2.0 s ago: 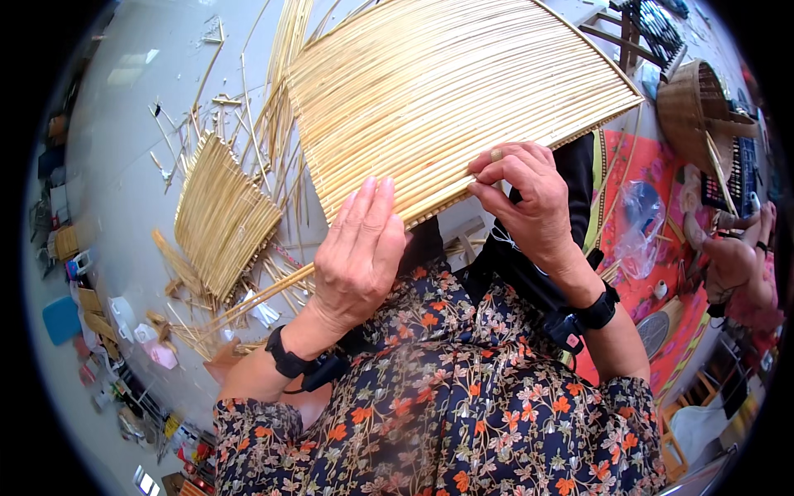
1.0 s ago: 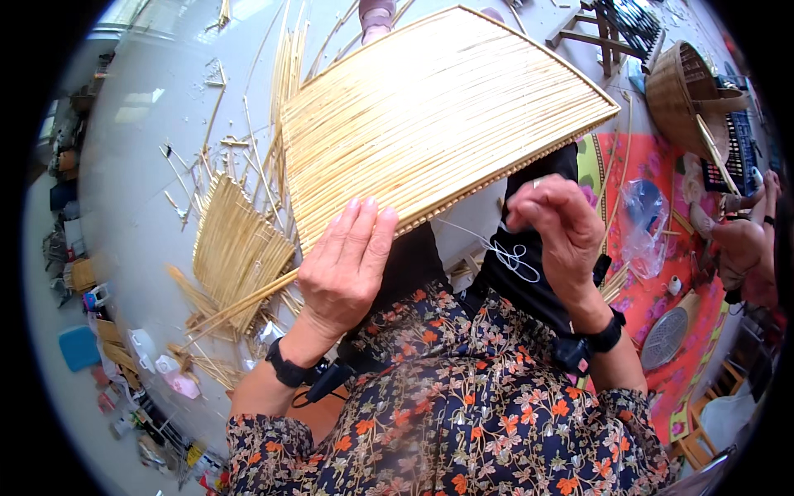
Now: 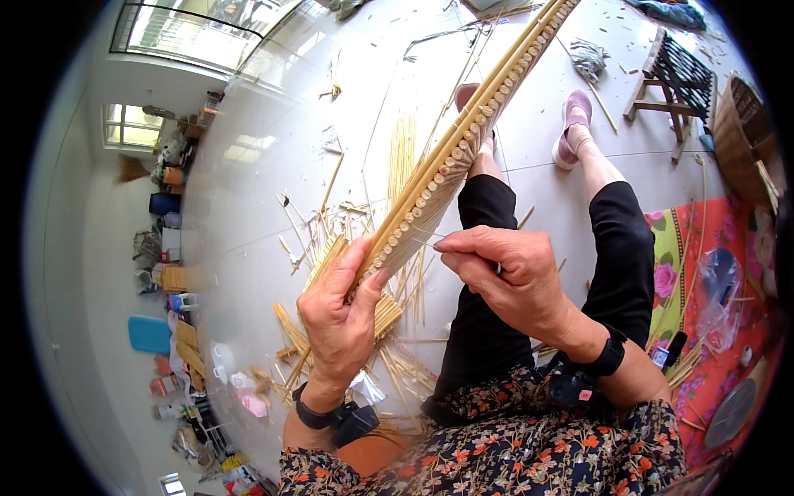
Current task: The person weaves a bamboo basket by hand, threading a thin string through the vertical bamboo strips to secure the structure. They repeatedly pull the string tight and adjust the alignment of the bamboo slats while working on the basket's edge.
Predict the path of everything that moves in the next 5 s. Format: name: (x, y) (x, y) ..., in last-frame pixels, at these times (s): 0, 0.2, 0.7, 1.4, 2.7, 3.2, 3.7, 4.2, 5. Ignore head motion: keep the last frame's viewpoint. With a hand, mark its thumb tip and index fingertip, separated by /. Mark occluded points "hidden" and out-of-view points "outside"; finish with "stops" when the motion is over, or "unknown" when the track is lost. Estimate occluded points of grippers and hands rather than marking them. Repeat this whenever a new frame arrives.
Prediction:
large bamboo slat panel with rim: (457, 155) (454, 155) (451, 157) (453, 153) (509, 242) (506, 243) (492, 189) (432, 214) (487, 263)
white string with needle: (428, 236) (423, 233) (426, 234) (422, 237) hidden hidden (506, 302) (440, 333) (421, 350)
left hand: (378, 271)/(364, 236) (378, 271)/(363, 235) (377, 273)/(361, 237) (379, 277)/(363, 243) (461, 347)/(469, 326) (455, 349)/(465, 327) (409, 318)/(399, 283) (354, 364)/(324, 324) (346, 359)/(335, 316)
right hand: (446, 262)/(443, 245) (448, 257)/(440, 240) (450, 257)/(442, 243) (446, 252)/(439, 243) (531, 334)/(526, 321) (531, 337)/(523, 326) (542, 299)/(534, 305) (481, 343)/(474, 339) (450, 349)/(441, 347)

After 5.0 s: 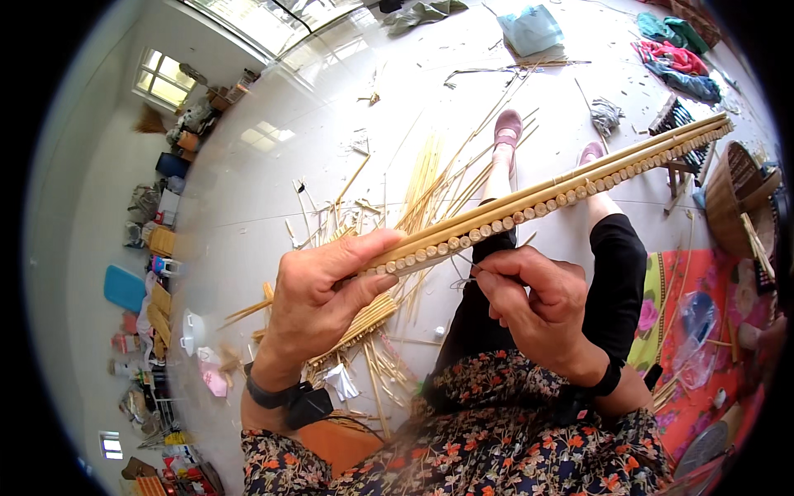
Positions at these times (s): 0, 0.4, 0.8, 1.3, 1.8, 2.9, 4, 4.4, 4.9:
large bamboo slat panel with rim: (521, 208) (513, 196) (514, 197) (542, 248) (527, 292) (524, 309) (553, 286) (557, 265) (565, 252)
white string with needle: (460, 273) (456, 265) (458, 267) hidden hidden hidden (511, 379) (504, 364) (493, 342)
left hand: (386, 279)/(392, 233) (381, 268)/(386, 223) (384, 273)/(389, 227) (417, 347)/(427, 302) (445, 385)/(460, 361) (450, 401)/(464, 379) (449, 367)/(466, 340) (424, 361)/(445, 321) (434, 352)/(451, 311)
right hand: (484, 274)/(477, 271) (476, 270)/(477, 265) (475, 272)/(473, 266) (507, 329)/(490, 325) (536, 381)/(529, 363) (517, 405)/(508, 406) (533, 364)/(527, 357) (514, 345)/(514, 330) (508, 327)/(514, 322)

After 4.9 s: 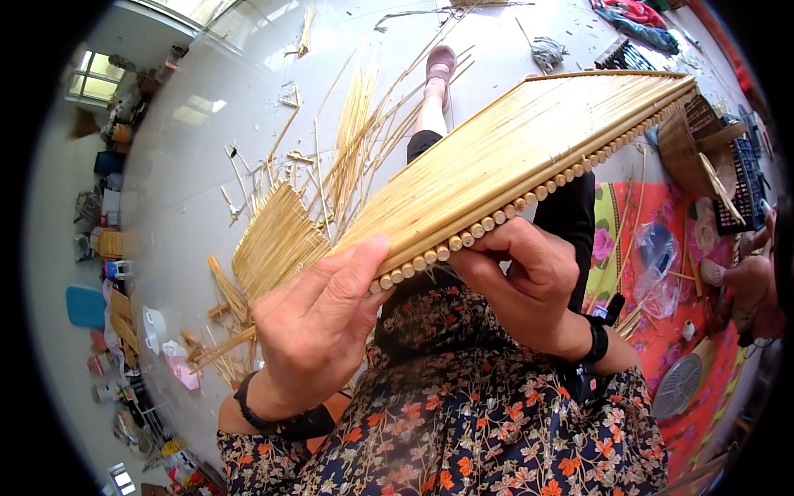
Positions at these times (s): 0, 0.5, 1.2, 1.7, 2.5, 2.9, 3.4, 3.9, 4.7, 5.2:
large bamboo slat panel with rim: (509, 161) (504, 149) (511, 132) (507, 136) (398, 89) (403, 90) (410, 91) (412, 97) (420, 100) (428, 102)
white string with needle: (437, 270) (450, 263) (441, 251) (443, 241) (384, 193) (347, 170) (364, 172) (373, 186) (381, 195) (386, 204)
left hand: (373, 291)/(381, 237) (361, 274)/(359, 220) (359, 273)/(357, 217) (355, 262)/(353, 206) (269, 202)/(260, 162) (284, 213)/(273, 169) (295, 217)/(281, 168) (300, 221)/(287, 170) (303, 227)/(293, 177) (310, 232)/(298, 178)
right hand: (452, 252)/(457, 244) (441, 241)/(443, 228) (447, 234)/(445, 226) (450, 236)/(460, 231) (471, 212)/(474, 212) (382, 185)/(385, 182) (388, 194)/(393, 191) (397, 198)/(393, 190) (398, 202)/(400, 196) (413, 201)/(403, 198)

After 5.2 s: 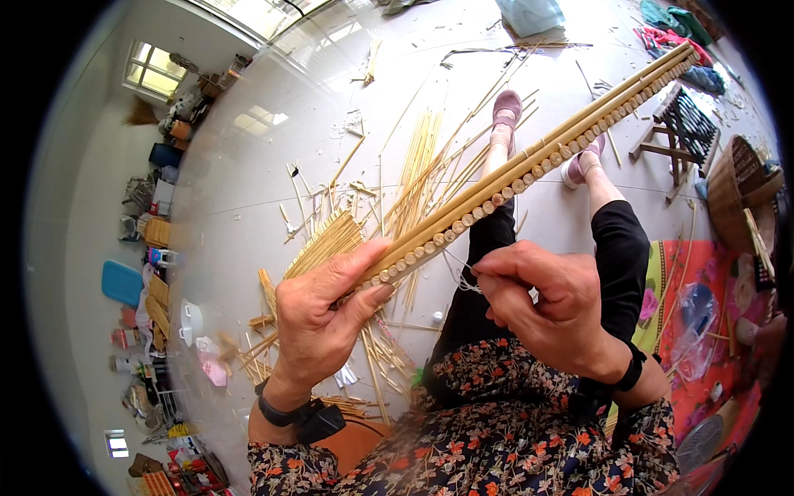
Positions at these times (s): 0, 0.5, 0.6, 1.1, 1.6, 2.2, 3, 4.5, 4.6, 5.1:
large bamboo slat panel with rim: (509, 177) (541, 190) (546, 201) (559, 245) (545, 257) (539, 274) (538, 276) (552, 297) (552, 294) (544, 289)
white string with needle: (463, 278) (486, 291) (494, 305) (537, 346) (537, 369) (530, 379) (521, 392) (558, 382) (537, 350) (525, 361)
left hand: (386, 290)/(379, 237) (415, 318)/(415, 269) (425, 329)/(430, 280) (449, 355)/(468, 312) (457, 360)/(475, 333) (460, 379)/(477, 352) (465, 387)/(483, 360) (486, 387)/(512, 358) (482, 382)/(509, 353) (476, 386)/(501, 361)
right hand: (488, 277)/(480, 274) (506, 302)/(499, 304) (512, 312)/(506, 314) (544, 341)/(539, 344) (545, 357)/(531, 357) (542, 369)/(529, 371) (545, 371)/(529, 370) (582, 375)/(547, 365) (577, 391)/(573, 367) (527, 372)/(533, 354)

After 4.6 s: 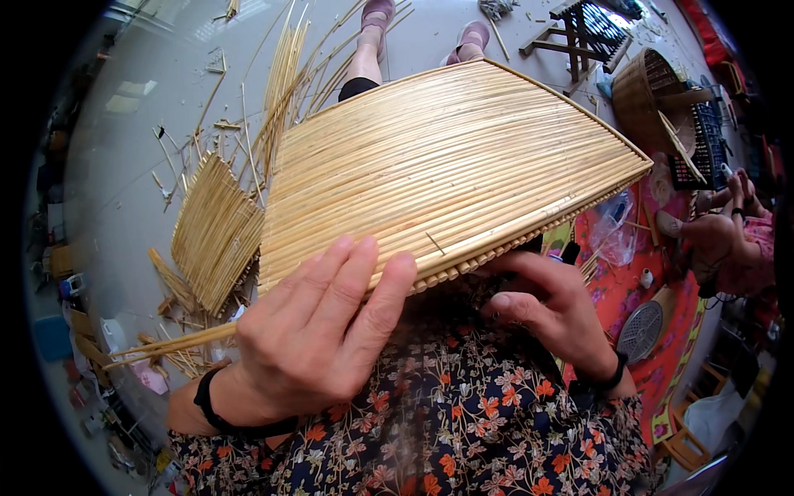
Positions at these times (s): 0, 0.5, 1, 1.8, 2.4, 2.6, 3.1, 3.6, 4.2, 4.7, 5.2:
large bamboo slat panel with rim: (440, 167) (427, 165) (413, 173) (421, 171) (407, 177) (396, 153) (458, 65) (464, 71) (458, 63) (420, 133) (420, 156)
white string with needle: (435, 244) (424, 261) (394, 267) (400, 245) (438, 174) (424, 130) (477, 115) (480, 99) (471, 149) (421, 127) (418, 151)
left hand: (376, 300)/(398, 255) (371, 306)/(392, 268) (370, 299)/(387, 266) (374, 293)/(393, 260) (357, 288)/(377, 251) (337, 251)/(358, 217) (351, 131)/(365, 89) (353, 134)/(372, 94) (332, 124)/(348, 83) (355, 231)/(383, 202) (382, 277)/(402, 239)
right hand: (502, 288)/(489, 260) (431, 274)/(433, 251) (340, 38)/(337, 42) outside/(293, 19) outside outside (443, 156)/(478, 137) (442, 120)/(467, 128) (497, 238)/(466, 192) outside outside

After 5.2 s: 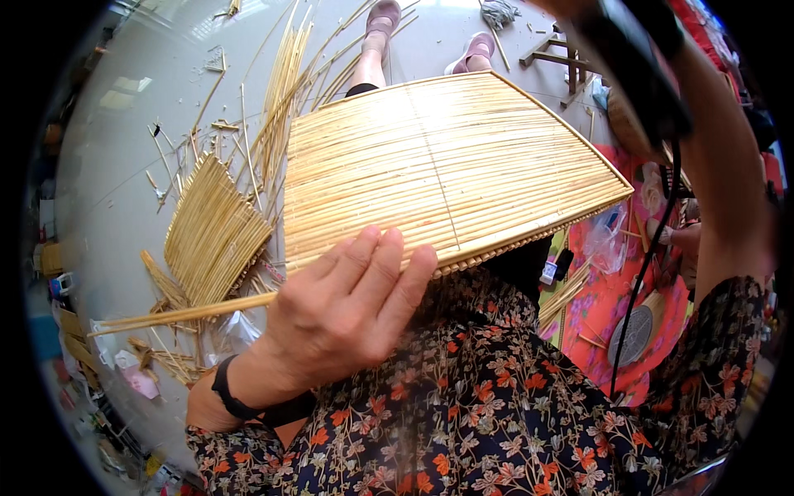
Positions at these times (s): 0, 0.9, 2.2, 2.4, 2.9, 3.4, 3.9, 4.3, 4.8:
large bamboo slat panel with rim: (440, 167) (404, 181) (394, 184) (392, 184) (369, 137) (402, 86) (402, 103) (399, 125) (403, 121)
white string with needle: (433, 161) (383, 197) (390, 204) (389, 204) (366, 141) (395, 114) (428, 86) (437, 124) (430, 127)
left hand: (400, 286)/(422, 248) (368, 301)/(378, 274) (360, 304)/(371, 281) (359, 304)/(371, 281) (331, 202)/(347, 178) (334, 100)/(347, 68) (336, 127)/(327, 84) (372, 151)/(335, 108) (382, 158)/(342, 118)
right hand: outside (462, 249)/(446, 242) (476, 282)/(445, 276) (477, 277)/(449, 272) (451, 157)/(433, 159) (452, 57)/(434, 71) (454, 82)/(457, 82) (464, 116)/(455, 112) (451, 120)/(451, 109)

